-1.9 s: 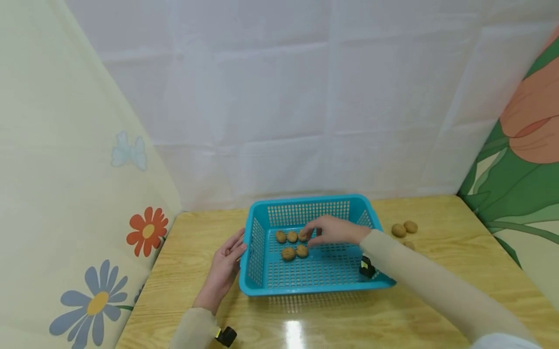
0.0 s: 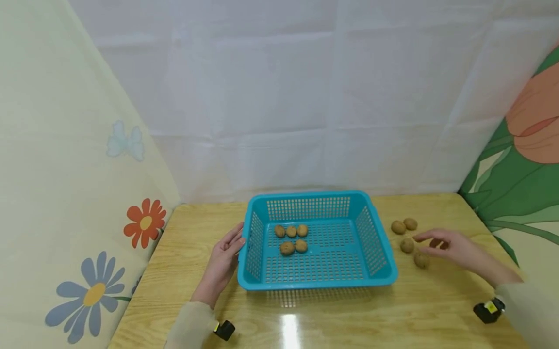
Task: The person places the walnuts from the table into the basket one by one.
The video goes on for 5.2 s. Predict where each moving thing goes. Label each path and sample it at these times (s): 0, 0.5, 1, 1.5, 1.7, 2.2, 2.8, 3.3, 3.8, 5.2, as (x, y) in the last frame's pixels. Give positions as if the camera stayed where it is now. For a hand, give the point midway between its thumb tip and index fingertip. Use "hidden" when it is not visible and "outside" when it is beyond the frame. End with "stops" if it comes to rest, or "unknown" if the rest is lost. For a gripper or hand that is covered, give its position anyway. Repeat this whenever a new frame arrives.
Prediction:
brown walnut: (421, 260) (421, 259) (421, 259) (421, 251) (417, 247) (389, 229) (350, 214) (321, 215) (312, 233) (307, 237)
right hand: (409, 245) (412, 259) (411, 260) (411, 250) (407, 244) (382, 229) (339, 214) (310, 216) (299, 233) (327, 213)

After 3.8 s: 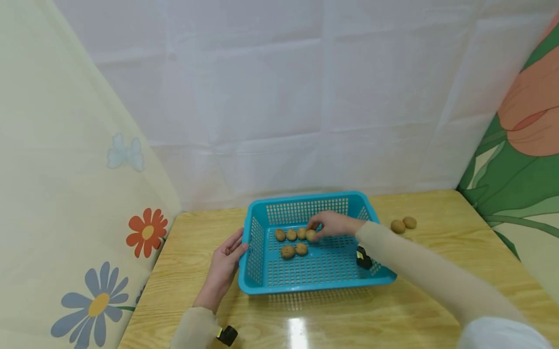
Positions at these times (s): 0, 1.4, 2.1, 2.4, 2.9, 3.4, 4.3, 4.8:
brown walnut: (410, 222) (410, 222) (410, 222) (410, 222) (409, 222) (409, 223) (402, 216) (375, 210)
right hand: (299, 236) (326, 215) (381, 215) (396, 217) (401, 221) (400, 222) (395, 216) (366, 209)

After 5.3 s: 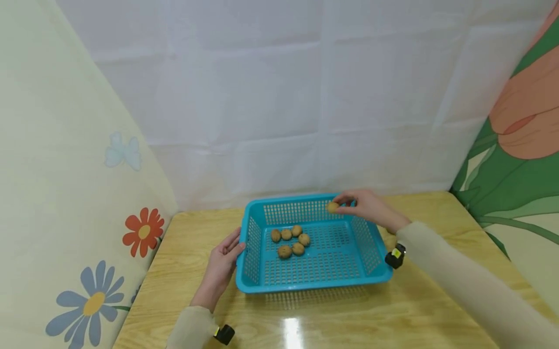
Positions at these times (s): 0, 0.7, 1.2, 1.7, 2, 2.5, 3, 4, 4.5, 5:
brown walnut: (333, 207) (310, 223) (306, 231) stops
brown walnut: (401, 244) (401, 244) (401, 244) (401, 244) (401, 244) (401, 244) (401, 244) (401, 244) (401, 242) (400, 228)
right hand: (325, 208) (299, 223) (297, 229) (304, 218) (313, 212) (351, 210) (386, 223) (393, 242) (392, 240) (392, 226)

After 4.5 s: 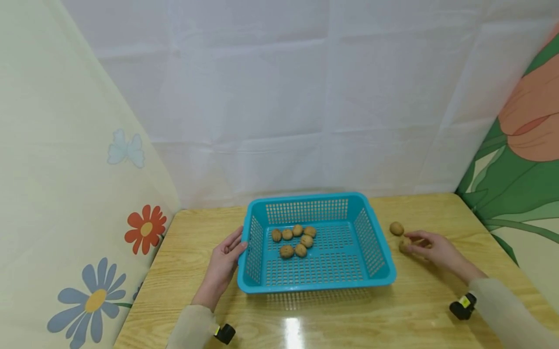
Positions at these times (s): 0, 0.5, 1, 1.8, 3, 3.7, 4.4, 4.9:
brown walnut: (405, 244) (405, 230) (374, 212) (324, 222) (317, 232) stops
right hand: (396, 242) (396, 227) (363, 211) (312, 222) (317, 216) (364, 208) (386, 223) (386, 228)

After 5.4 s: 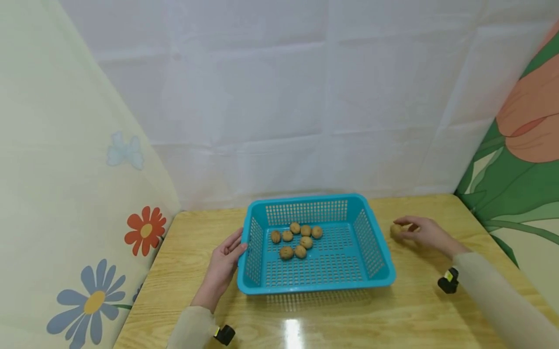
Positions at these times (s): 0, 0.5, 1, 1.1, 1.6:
brown walnut: (396, 230) (388, 222) (371, 212) (365, 210) (335, 208)
right hand: (387, 229) (379, 221) (361, 211) (356, 209) (323, 209)

